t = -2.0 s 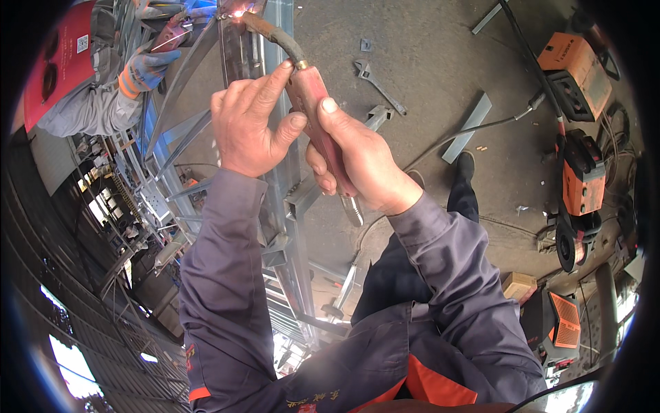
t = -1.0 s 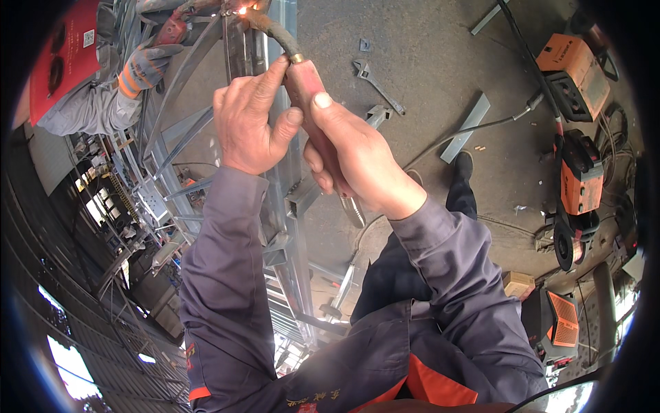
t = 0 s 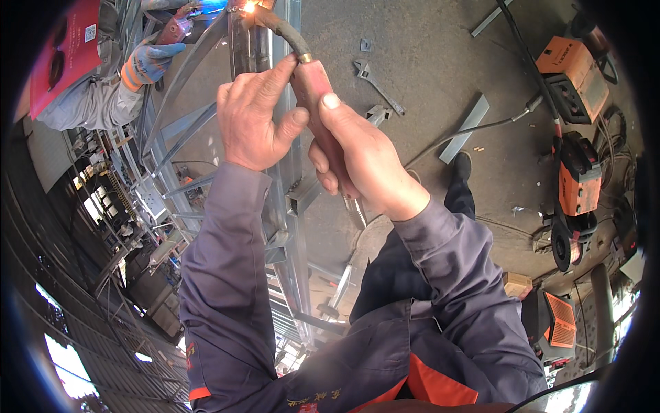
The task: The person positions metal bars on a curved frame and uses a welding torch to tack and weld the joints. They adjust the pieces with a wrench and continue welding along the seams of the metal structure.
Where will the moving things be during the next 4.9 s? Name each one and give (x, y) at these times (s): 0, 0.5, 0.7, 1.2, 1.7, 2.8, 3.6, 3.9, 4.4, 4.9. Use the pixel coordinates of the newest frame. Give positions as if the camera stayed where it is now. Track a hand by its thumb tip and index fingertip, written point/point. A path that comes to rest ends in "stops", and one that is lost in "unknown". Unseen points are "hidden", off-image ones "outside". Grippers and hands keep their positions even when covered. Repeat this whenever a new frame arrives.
welding torch with red handle: (318, 99) (317, 103) (316, 102) (312, 97) (349, 119) (329, 356) (323, 324) stops
left hand: (318, 118)/(294, 56) (318, 123)/(290, 52) (315, 121)/(288, 52) (307, 115)/(283, 54) (320, 108)/(302, 70) (362, 324)/(369, 320) (313, 321)/(310, 317) stops
right hand: (330, 94)/(303, 126) (334, 97)/(300, 129) (332, 93)/(300, 131) (327, 87)/(299, 134) (369, 116)/(330, 136) (327, 371)/(336, 341) (319, 320)/(332, 326) (312, 327)/(328, 331) (316, 325)/(330, 329) (318, 324)/(332, 329)

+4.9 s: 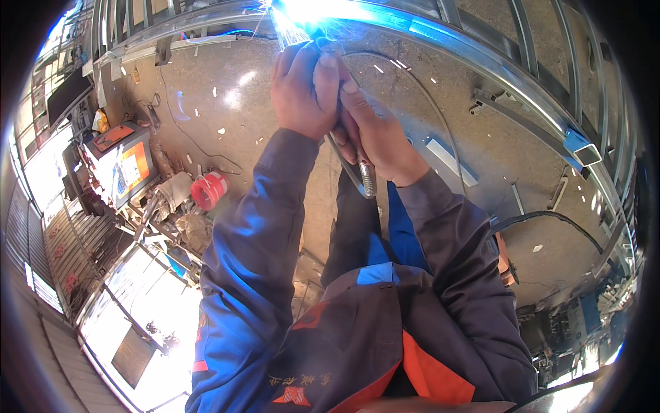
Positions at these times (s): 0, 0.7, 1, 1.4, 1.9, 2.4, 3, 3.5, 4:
right hand: (347, 85)/(340, 124) (345, 84)/(326, 119) (346, 83)/(323, 117) (343, 85)/(315, 111) (346, 85)/(316, 114) (346, 85)/(317, 115) (347, 84)/(318, 116) (345, 84)/(321, 121) (349, 81)/(322, 122)

